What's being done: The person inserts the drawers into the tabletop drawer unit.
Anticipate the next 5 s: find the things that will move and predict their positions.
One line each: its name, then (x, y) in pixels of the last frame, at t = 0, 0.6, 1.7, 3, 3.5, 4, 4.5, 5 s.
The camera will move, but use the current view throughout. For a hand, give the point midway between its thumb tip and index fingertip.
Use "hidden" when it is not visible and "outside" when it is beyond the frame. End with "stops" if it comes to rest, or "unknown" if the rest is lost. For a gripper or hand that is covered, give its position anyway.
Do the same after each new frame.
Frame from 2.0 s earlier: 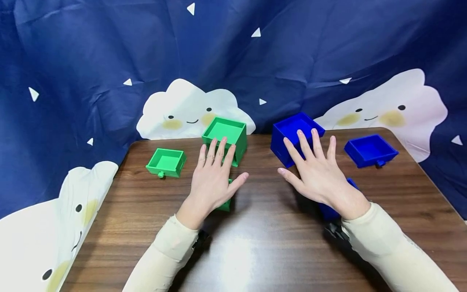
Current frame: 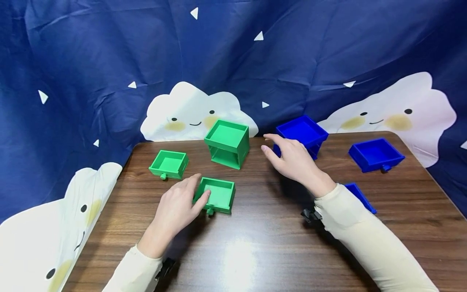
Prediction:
green drawer with knob: (216, 195) (216, 195) (216, 195) (214, 194) (213, 193) (212, 191) (214, 185) (215, 177)
left hand: (210, 183) (207, 189) (210, 214) (217, 216) (217, 213) (215, 207) (216, 201) (217, 192)
right hand: (269, 141) (263, 138) (251, 136) (244, 136) stops

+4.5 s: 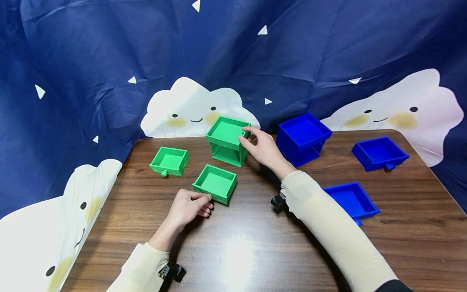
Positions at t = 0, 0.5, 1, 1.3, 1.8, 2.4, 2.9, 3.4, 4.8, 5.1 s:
green drawer with knob: (215, 183) (217, 176) (217, 172) (219, 170) (220, 167) (220, 164) (222, 162) (223, 160) (225, 156) (226, 155)
left hand: (217, 199) (219, 190) (220, 186) (220, 184) (223, 181) (223, 179) (225, 176) (225, 174) (228, 166) (229, 166)

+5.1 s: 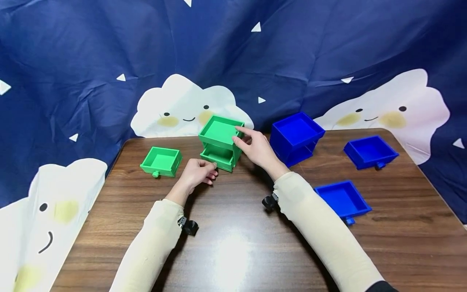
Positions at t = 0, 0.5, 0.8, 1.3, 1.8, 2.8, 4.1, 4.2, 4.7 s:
left hand: (222, 167) (223, 166) (223, 165) (225, 163) (224, 163) (211, 167) (191, 176) (189, 176) (180, 176)

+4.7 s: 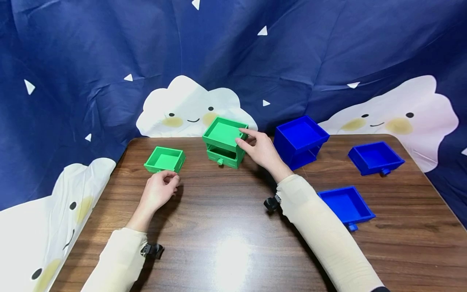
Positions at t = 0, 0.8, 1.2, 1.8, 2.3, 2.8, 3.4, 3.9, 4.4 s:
left hand: (184, 176) (171, 175) (165, 175) (163, 173) (168, 175) (168, 175) (167, 175) (169, 175) (170, 175)

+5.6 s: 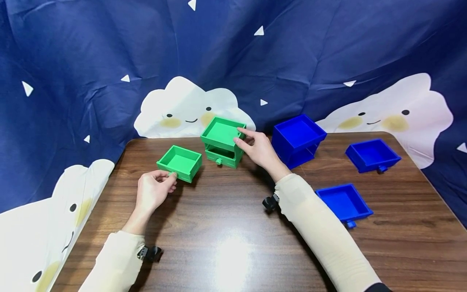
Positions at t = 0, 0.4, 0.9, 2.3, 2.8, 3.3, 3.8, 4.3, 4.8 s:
green drawer with knob: (180, 162) (185, 162) (188, 161) (197, 161) (200, 159) (204, 159) (207, 159) (210, 159) (213, 158)
left hand: (181, 176) (185, 175) (189, 175) (197, 174) (200, 173) (205, 172) (208, 172) (210, 171) (214, 170)

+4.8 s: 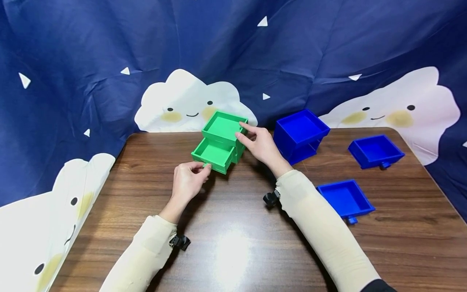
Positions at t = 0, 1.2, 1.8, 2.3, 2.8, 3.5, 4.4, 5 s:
green drawer with knob: (215, 153) (217, 150) (219, 148) (221, 147) stops
left hand: (215, 165) (219, 162) (222, 157) (224, 154) (225, 152) (226, 149) (241, 163) (258, 162)
right hand: (242, 129) (242, 128) (243, 129) (243, 128) (243, 128) (243, 128) (251, 140) (263, 146)

